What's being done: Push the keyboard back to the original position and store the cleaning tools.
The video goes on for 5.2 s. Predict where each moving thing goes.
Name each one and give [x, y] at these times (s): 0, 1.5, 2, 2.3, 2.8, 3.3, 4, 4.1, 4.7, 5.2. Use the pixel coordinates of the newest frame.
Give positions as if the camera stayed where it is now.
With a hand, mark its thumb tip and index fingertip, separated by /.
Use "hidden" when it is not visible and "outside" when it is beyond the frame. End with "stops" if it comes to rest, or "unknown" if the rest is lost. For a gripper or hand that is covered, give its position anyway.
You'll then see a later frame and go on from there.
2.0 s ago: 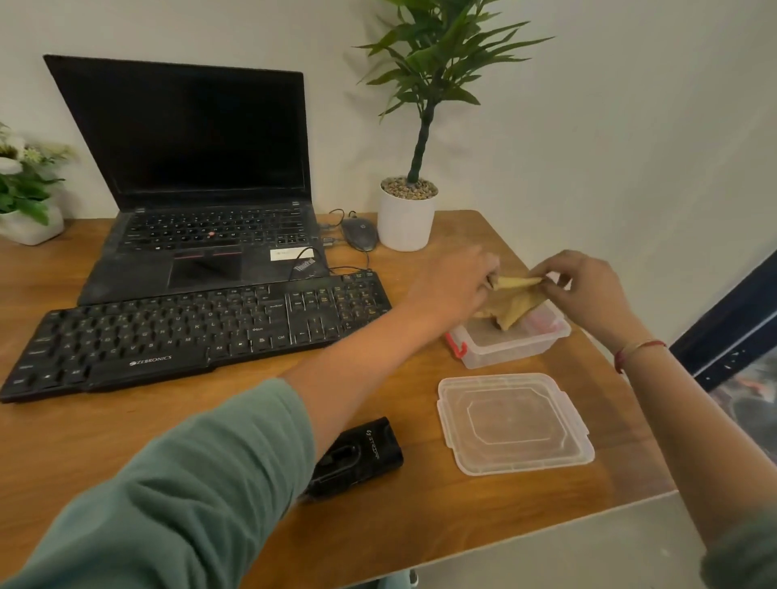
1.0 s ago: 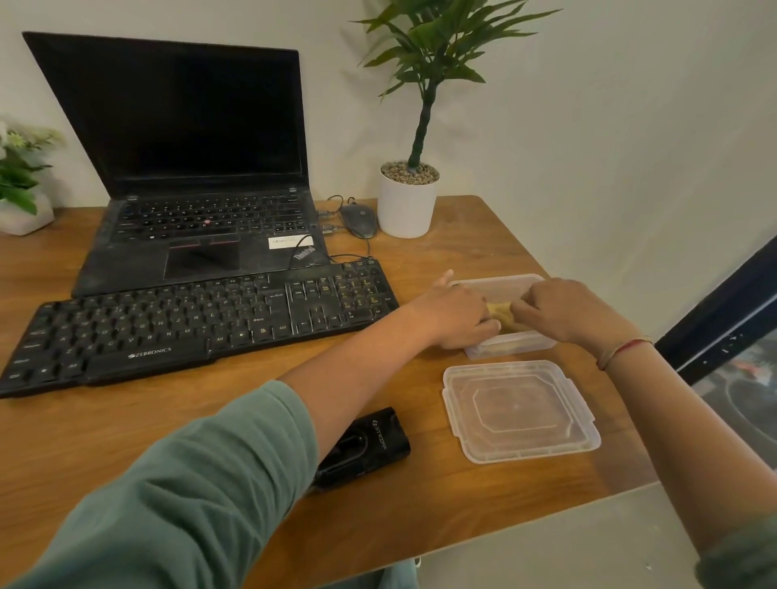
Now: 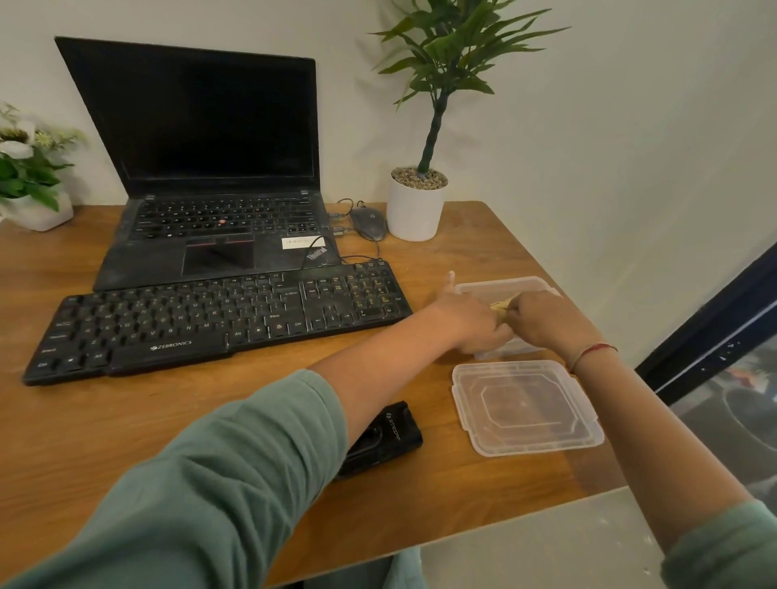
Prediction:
yellow cleaning cloth: [501, 306] [522, 316] stops
black retractable cleaning brush: [378, 440] [356, 433] [349, 443] [341, 467] [302, 454] [281, 467] [323, 392] [353, 369] [510, 292] [516, 316]
left hand: [506, 320]/[475, 347] [367, 460]/[351, 412] [364, 470]/[346, 415] [357, 483]/[361, 421] [329, 452]/[354, 380] [313, 431]/[348, 398] [346, 403]/[350, 335] [373, 383]/[369, 318] [519, 309]/[490, 277] [508, 335]/[476, 296]
right hand: [511, 308]/[512, 324] [336, 440]/[357, 354] [339, 440]/[359, 371] [328, 455]/[348, 442] [315, 400]/[294, 418] [316, 412]/[286, 398] [361, 374]/[369, 349] [394, 353]/[405, 327] [543, 276]/[531, 278] [540, 297]/[535, 317]

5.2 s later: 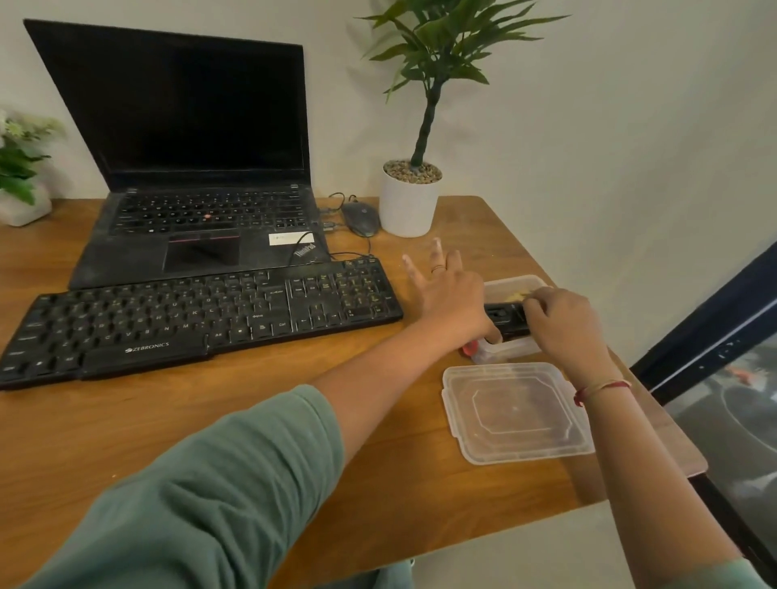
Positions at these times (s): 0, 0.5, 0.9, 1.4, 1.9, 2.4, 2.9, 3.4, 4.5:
clear plastic lid: [518, 410] [518, 410] [514, 416] [558, 336] [514, 309] [512, 313] [515, 315] [515, 315] [507, 314]
left hand: [501, 336]/[469, 295] [497, 321]/[475, 288] [453, 423]/[463, 404] [478, 342]/[478, 345] [457, 306]/[461, 309] [461, 307]/[452, 296] [478, 303]/[460, 286] [477, 307]/[453, 291] [516, 351]/[446, 295]
right hand: [535, 297]/[529, 317] [569, 304]/[556, 298] [558, 385]/[553, 382] [663, 302]/[604, 315] [573, 291]/[560, 300] [561, 294]/[558, 290] [553, 300]/[557, 312] [554, 307]/[557, 303] [557, 300]/[557, 292]

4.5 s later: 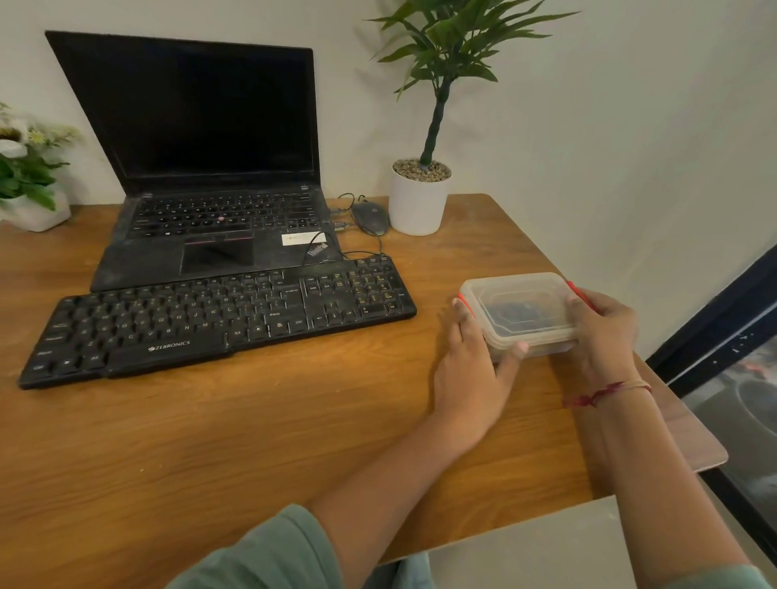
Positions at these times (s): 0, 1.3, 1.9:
black retractable cleaning brush: [516, 316] [480, 253] [478, 237]
clear plastic box with red latches: [522, 323] [491, 260] [479, 242]
clear plastic lid: [522, 307] [490, 249] [474, 230]
left hand: [533, 343]/[460, 290] [497, 294]/[476, 267] [476, 276]/[458, 247]
right hand: [570, 294]/[570, 286] [510, 256]/[504, 274] [488, 237]/[489, 261]

